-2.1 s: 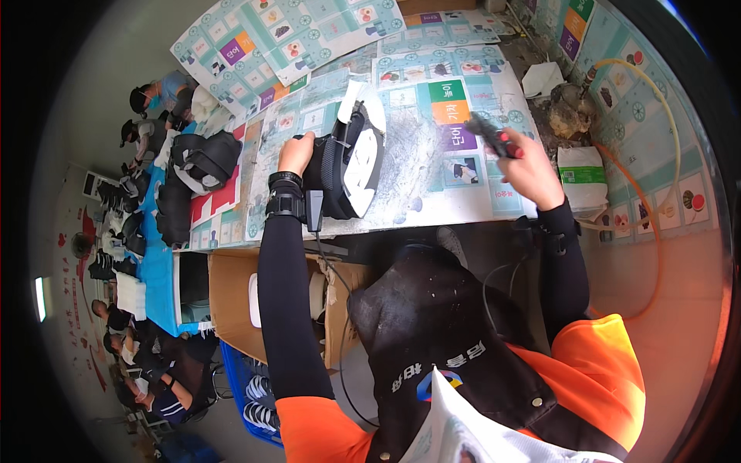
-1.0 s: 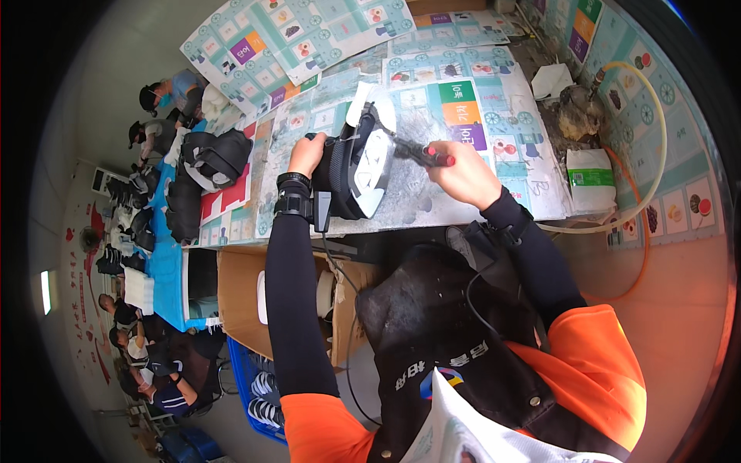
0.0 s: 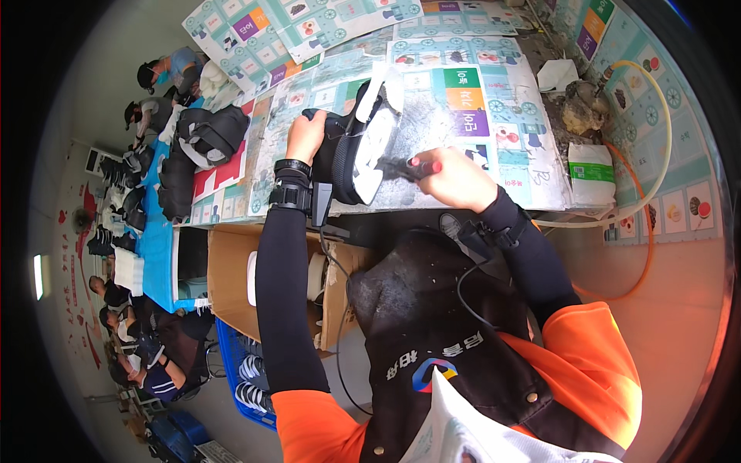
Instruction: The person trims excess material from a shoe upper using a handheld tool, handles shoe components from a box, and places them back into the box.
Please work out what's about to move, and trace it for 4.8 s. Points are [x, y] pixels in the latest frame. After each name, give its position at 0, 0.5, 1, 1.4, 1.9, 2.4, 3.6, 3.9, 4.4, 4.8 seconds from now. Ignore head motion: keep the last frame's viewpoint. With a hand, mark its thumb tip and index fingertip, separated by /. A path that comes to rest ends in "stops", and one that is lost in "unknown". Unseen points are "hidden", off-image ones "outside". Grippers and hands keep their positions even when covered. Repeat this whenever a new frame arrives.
black shoe upper with white lining: [357, 141] [358, 140] [342, 115] [362, 117] [359, 122] [357, 124] [347, 174] [353, 170] [365, 153] [371, 153]
black spray gun with red knobs: [408, 168] [426, 152] [432, 145] [432, 161] [420, 156] [406, 151] [422, 184] [458, 154] [435, 143] [432, 142]
left hand: [322, 111]/[318, 125] [318, 114]/[319, 128] [291, 113]/[308, 115] [313, 109]/[326, 110] [315, 113]/[322, 113] [315, 113]/[316, 112] [311, 131]/[316, 135] [325, 109]/[328, 116] [344, 111]/[347, 111] [345, 110]/[346, 111]
right hand: [428, 172]/[419, 171] [442, 166]/[434, 165] [448, 171]/[438, 162] [450, 172]/[443, 171] [441, 163]/[434, 161] [421, 159]/[420, 156] [442, 200]/[429, 195] [471, 183]/[456, 173] [455, 156]/[455, 157] [450, 153]/[449, 151]

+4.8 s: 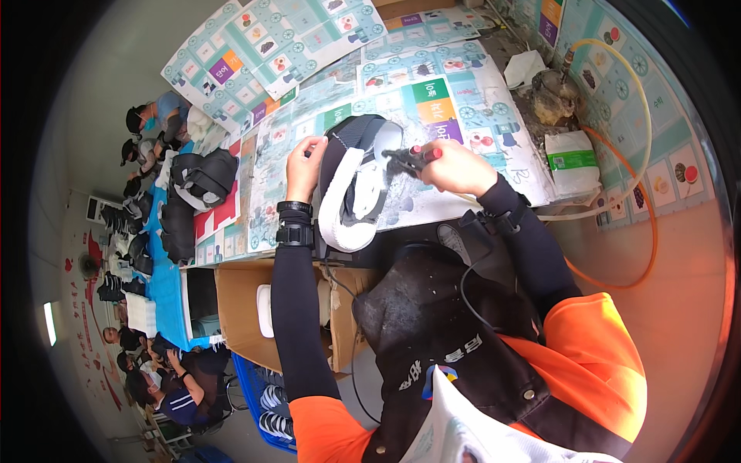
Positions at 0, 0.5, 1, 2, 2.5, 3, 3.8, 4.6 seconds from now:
black shoe upper with white lining: [357, 177] [361, 177] [362, 177] [365, 178] [364, 176] [370, 170] [387, 137] [387, 140]
black spray gun with red knobs: [410, 160] [402, 167] [419, 172] [431, 176] [436, 192] [493, 150] [438, 152] [452, 145]
left hand: [326, 140]/[328, 141] [327, 141]/[328, 142] [328, 141]/[329, 143] [330, 141]/[330, 143] [333, 134]/[331, 134] [330, 157]/[311, 151] [405, 105]/[395, 98] [414, 109]/[403, 101]
right hand: [428, 168]/[427, 166] [422, 182]/[420, 181] [432, 193]/[430, 193] [445, 193]/[441, 189] [458, 212]/[444, 207] [498, 177]/[485, 162] [457, 165]/[451, 165] [468, 159]/[466, 157]

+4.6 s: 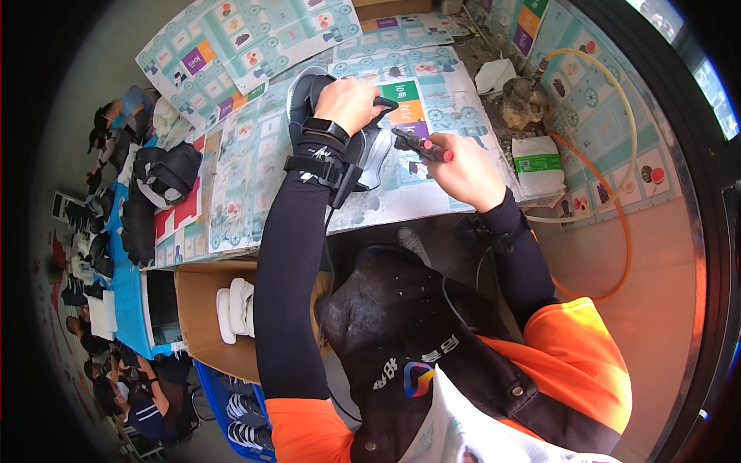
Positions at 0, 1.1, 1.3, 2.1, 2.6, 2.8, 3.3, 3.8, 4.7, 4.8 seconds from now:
black shoe upper with white lining: [353, 139] [310, 95] [308, 96] [295, 131] [300, 168] [300, 179] [304, 179] [298, 176] [316, 204] [315, 208]
black spray gun with red knobs: [420, 145] [407, 137] [407, 139] [400, 152] [395, 168] [392, 173] [395, 180] [407, 164] [491, 157] [491, 157]
left hand: [382, 109]/[372, 101] [367, 104]/[364, 95] [366, 106]/[362, 94] [339, 148]/[331, 132] [336, 195]/[325, 189] [337, 213]/[326, 203] [341, 216]/[330, 206] [329, 204]/[318, 201] [251, 256]/[242, 234] [249, 259]/[241, 237]
right hand: [436, 158]/[433, 157] [420, 151]/[418, 148] [417, 155]/[418, 147] [417, 161]/[411, 161] [413, 180]/[407, 174] [411, 189]/[401, 178] [415, 196]/[401, 181] [426, 185]/[419, 175] [385, 170]/[383, 185] [382, 171]/[380, 184]

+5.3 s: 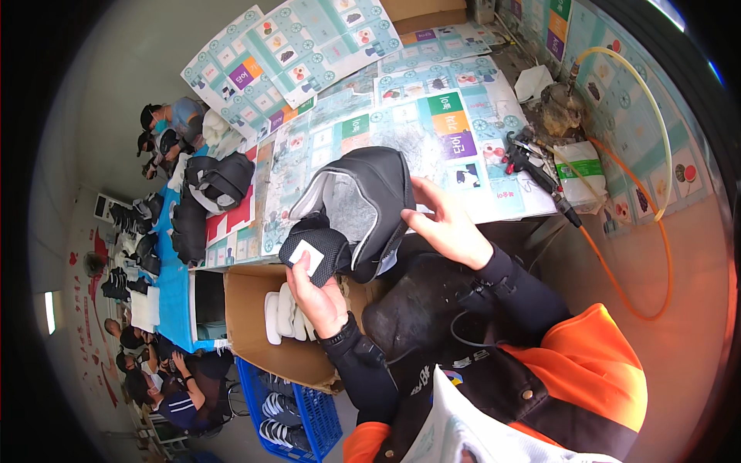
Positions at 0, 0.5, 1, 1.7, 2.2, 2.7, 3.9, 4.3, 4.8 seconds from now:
black shoe upper with white lining: [353, 212] [392, 187] [415, 160] [423, 156] [423, 158] [402, 151] [406, 145] [405, 153] [409, 152]
black spray gun with red knobs: [529, 164] [519, 152] [520, 152] [485, 198] [487, 204] [492, 209] [490, 210] [476, 225] [474, 197]
left hand: [297, 256]/[301, 242] [305, 191]/[312, 183] [346, 138]/[350, 147] [349, 142]/[350, 153] [334, 150]/[338, 152] [338, 131]/[333, 124] [350, 115]/[349, 104] [361, 127]/[360, 116] [359, 127]/[359, 116]
right hand: [404, 219]/[406, 178] [529, 173]/[533, 156] [519, 174]/[516, 160] [490, 224]/[483, 214] [494, 224]/[485, 216] [492, 237]/[490, 225] [499, 235]/[491, 222] [488, 249]/[482, 239] [487, 214]/[482, 204]

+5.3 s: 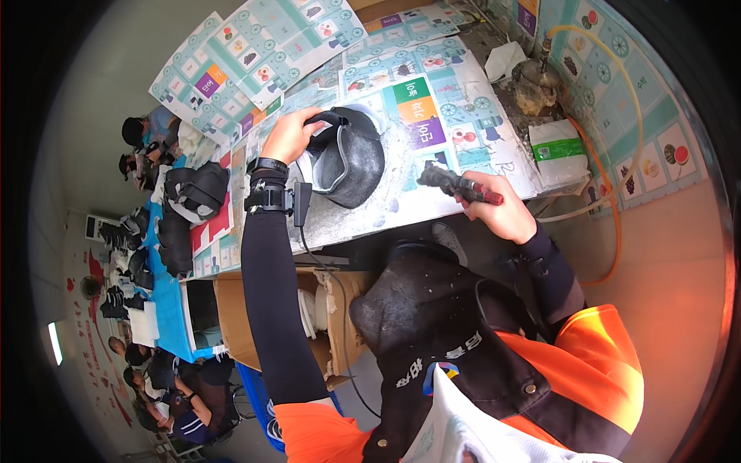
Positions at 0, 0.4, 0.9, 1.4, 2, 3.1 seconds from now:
black shoe upper with white lining: [345, 156] [272, 167] [303, 337] [245, 367] [154, 375] [157, 383]
black spray gun with red knobs: [459, 185] [485, 167] [495, 124] [497, 159] stops
left hand: [322, 123]/[321, 112] [277, 130]/[270, 123] [277, 344]/[280, 336] [254, 375]/[256, 372] [154, 327]/[157, 320] [306, 354]/[293, 343]
right hand: [472, 209]/[465, 201] [492, 193]/[481, 171] [497, 130]/[497, 97] [326, 257]/[358, 256] [287, 300]/[295, 282] [292, 365]/[227, 329]

